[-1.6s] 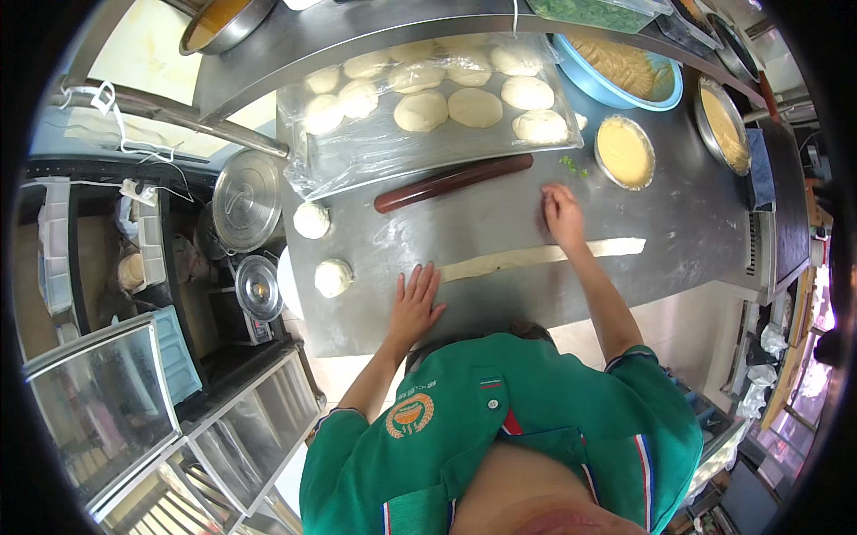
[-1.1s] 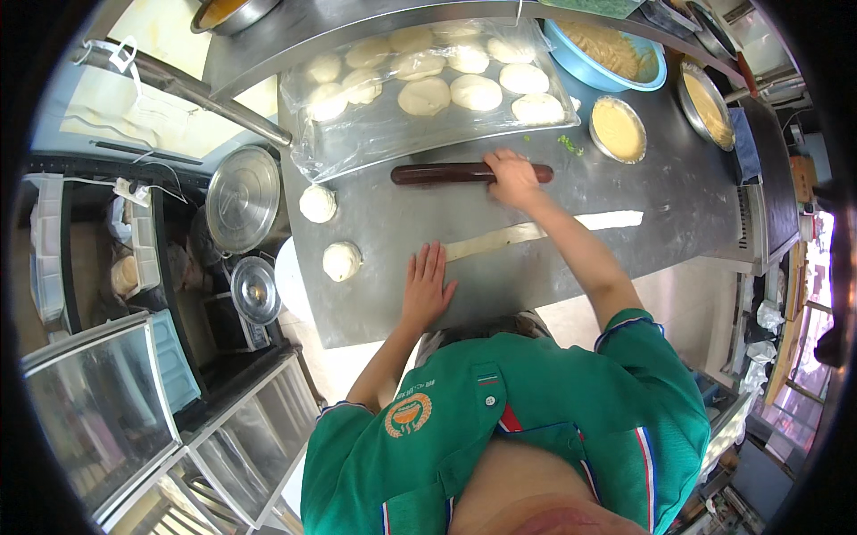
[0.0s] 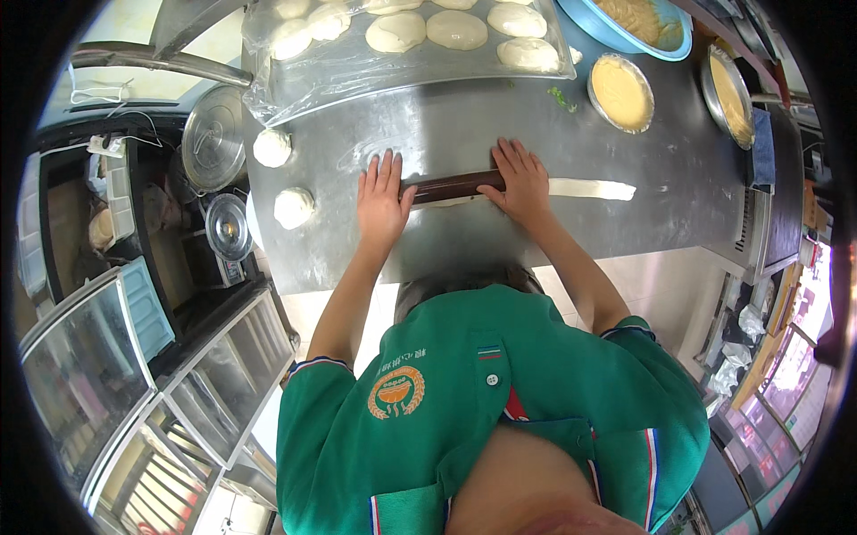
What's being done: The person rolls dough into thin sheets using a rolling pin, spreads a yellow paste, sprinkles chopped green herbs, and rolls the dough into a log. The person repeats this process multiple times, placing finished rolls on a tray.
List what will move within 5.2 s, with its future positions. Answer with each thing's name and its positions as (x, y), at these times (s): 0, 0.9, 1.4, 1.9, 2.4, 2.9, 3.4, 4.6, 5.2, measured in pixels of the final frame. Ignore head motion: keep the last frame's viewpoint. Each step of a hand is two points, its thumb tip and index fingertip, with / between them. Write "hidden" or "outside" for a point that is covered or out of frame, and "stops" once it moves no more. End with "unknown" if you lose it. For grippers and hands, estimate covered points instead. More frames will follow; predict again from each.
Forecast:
dark wooden rolling pin: (454, 186) (460, 154) (447, 199) (469, 242) (575, 181) (572, 155) (578, 175) (536, 234) (491, 173)
left hand: (412, 190)/(399, 160) (426, 154)/(425, 128) (418, 190)/(387, 154) (421, 259)/(435, 239) (543, 182)/(544, 150) (546, 110)/(527, 87) (552, 144)/(533, 108) (489, 242)/(481, 209) (450, 154)/(429, 115)
right hand: (479, 189)/(498, 150) (477, 162)/(481, 130) (474, 181)/(492, 138) (516, 238)/(510, 219) (592, 196)/(609, 164) (601, 145)/(605, 129) (602, 157)/(613, 133) (545, 239)/(540, 217) (486, 191)/(475, 154)

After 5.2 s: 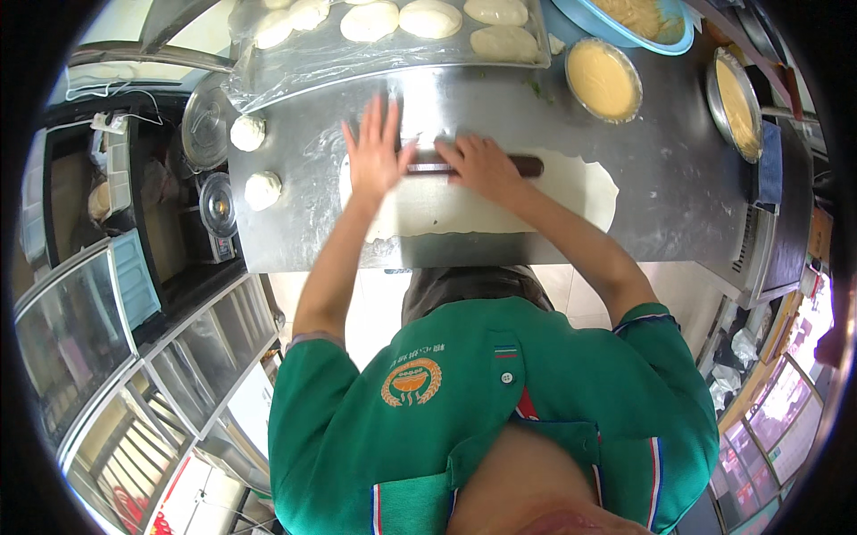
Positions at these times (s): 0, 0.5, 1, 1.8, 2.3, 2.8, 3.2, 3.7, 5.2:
dark wooden rolling pin: (455, 163) (415, 239) (549, 203) (518, 245) (558, 134) (515, 106) stops
long sheet of dough: (475, 203) (475, 203) (475, 203) (475, 203) (475, 203) (481, 196) (469, 190) (640, 188) (528, 172)
left hand: (415, 142)/(393, 102) (379, 250)/(365, 220) (523, 196)/(514, 158) (465, 248)/(480, 227) (527, 125)/(527, 96) (511, 173)/(512, 132) (528, 229)/(525, 173) (597, 209)/(621, 160) (412, 181)/(382, 153)
right hand: (452, 182)/(440, 143) (419, 245)/(411, 226) (572, 185)/(594, 151) (532, 255)/(529, 227) (582, 159)/(598, 133) (602, 199)/(610, 194) (601, 201)/(595, 199) (788, 215)/(780, 187) (595, 102)/(587, 102)

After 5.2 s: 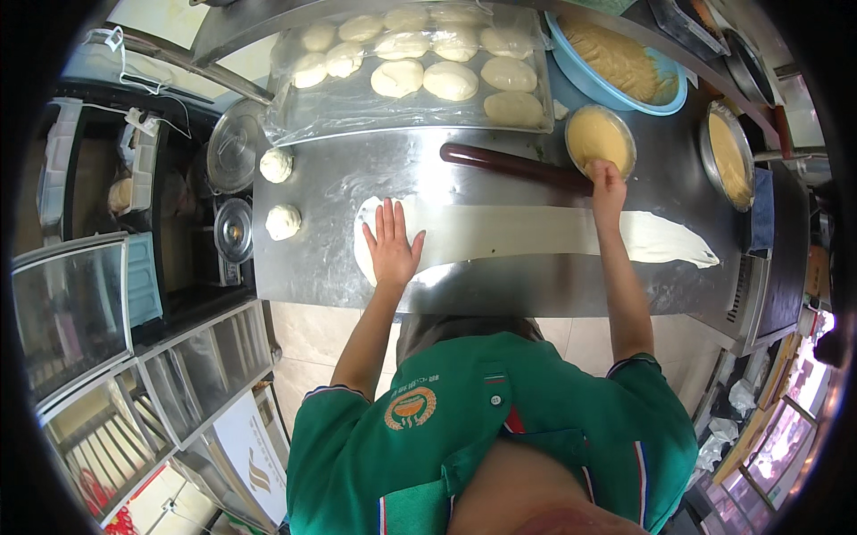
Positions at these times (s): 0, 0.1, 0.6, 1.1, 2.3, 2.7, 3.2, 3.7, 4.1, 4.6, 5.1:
long sheet of dough: (529, 230) (525, 231) (558, 228) (570, 229) (538, 230) (539, 226) (572, 228) (588, 230) (560, 227) (538, 228) (525, 228)
left hand: (422, 233)/(396, 203) (420, 234)/(394, 205) (398, 234)/(380, 205) (387, 232)/(369, 206) (417, 232)/(393, 207) (412, 234)/(393, 208) (398, 235)/(383, 209) (392, 234)/(377, 209) (400, 236)/(383, 210) unknown
right hand: (592, 163)/(585, 163) (574, 175)/(557, 178) (601, 251)/(596, 226) (634, 251)/(657, 230) (596, 221)/(606, 198) (596, 181)/(594, 174) (634, 257)/(654, 232) (689, 249)/(683, 247) (609, 224)/(646, 215) (563, 232)/(598, 216) (574, 160)/(579, 151)

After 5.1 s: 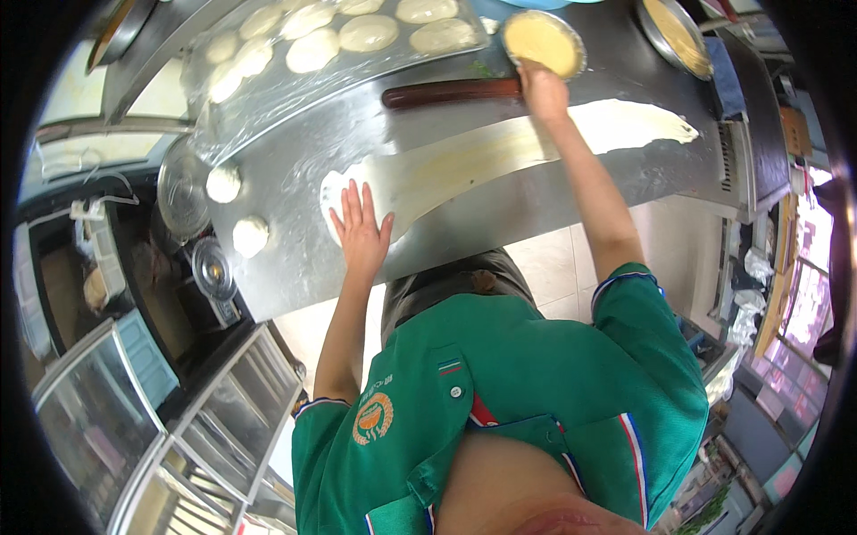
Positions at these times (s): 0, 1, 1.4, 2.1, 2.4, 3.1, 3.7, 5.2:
dark wooden rolling pin: (467, 90) (467, 90) (467, 90) (467, 90) (467, 90) (467, 90) (467, 90) (313, 149)
long sheet of dough: (495, 150) (480, 156) (480, 157) (486, 153) (497, 151) (536, 139) (538, 138) (495, 151)
left hand: (389, 216)/(363, 185) (336, 243)/(313, 219) (332, 245)/(310, 221) (330, 243)/(309, 220) (324, 236)/(299, 220) (540, 137)/(540, 125) (518, 141)/(517, 131) (303, 181)/(289, 155)
right hand: (521, 68)/(523, 58) (360, 260)/(344, 208) (363, 244)/(341, 203) (374, 260)/(346, 219) (416, 217)/(403, 170) (572, 152)/(600, 126) (614, 119)/(640, 103) (384, 227)/(375, 169)

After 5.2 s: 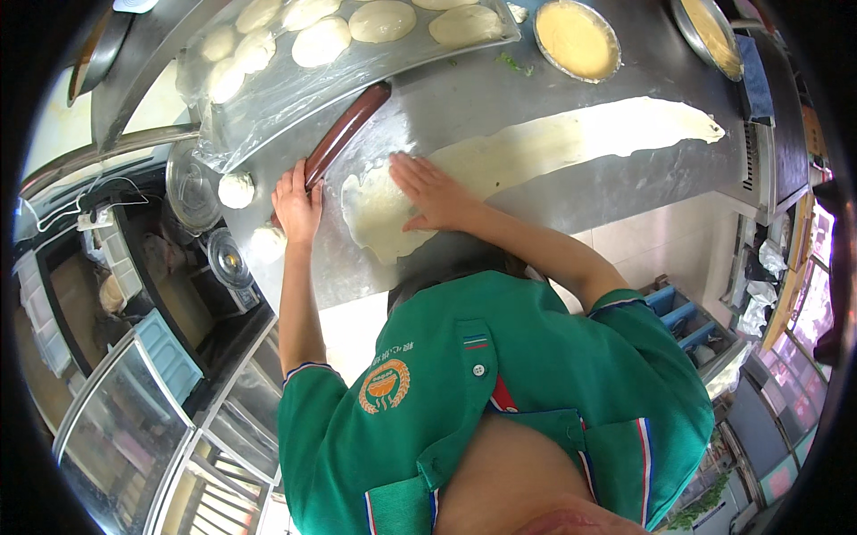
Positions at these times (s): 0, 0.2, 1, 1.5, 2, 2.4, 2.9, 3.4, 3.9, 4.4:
long sheet of dough: (522, 150) (527, 149) (547, 146) (534, 147) (525, 150) (524, 151) (523, 155) (558, 135) (599, 129) (606, 126)
handful of chopped green herbs: hidden hidden hidden hidden hidden outside (391, 214) (592, 136) (653, 119) (686, 125)
left hand: (320, 182)/(303, 156) (341, 169)/(317, 142) (525, 129)/(530, 97) (495, 176)/(492, 168) (450, 181)/(446, 165) (437, 194)/(416, 157) (423, 225)/(378, 178) (478, 160)/(470, 101) (623, 140)/(634, 93) (567, 183)/(583, 136)
right hand: (407, 228)/(396, 169) (420, 232)/(398, 180) (598, 120)/(609, 95) unknown

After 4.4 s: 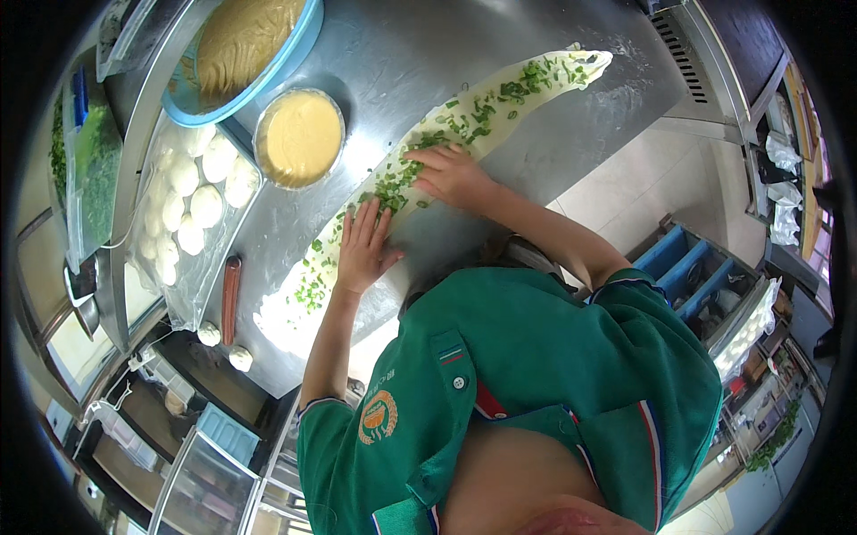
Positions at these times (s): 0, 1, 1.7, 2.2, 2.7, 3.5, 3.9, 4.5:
long sheet of dough: (408, 174) (427, 143) (408, 156) (397, 183) (379, 208) (346, 247) (338, 251) (333, 257)
handful of chopped green herbs: (408, 174) (461, 117) (461, 117) (475, 120) (381, 212) (337, 271) (306, 298) (302, 297)
left hand: (402, 250)/(387, 203) (584, 108)/(588, 68) (505, 127)/(513, 89) (463, 150)/(446, 97) (450, 198)/(438, 145) (393, 231)/(356, 208) (423, 214)/(388, 180) (351, 274)/(310, 257)
right hand: (420, 186)/(411, 169) (600, 63)/(602, 57) (553, 96)/(553, 85) (537, 106)/(533, 94) (494, 130)/(496, 89) (449, 131)/(454, 118) (434, 191)/(419, 160) (415, 170)/(410, 152)

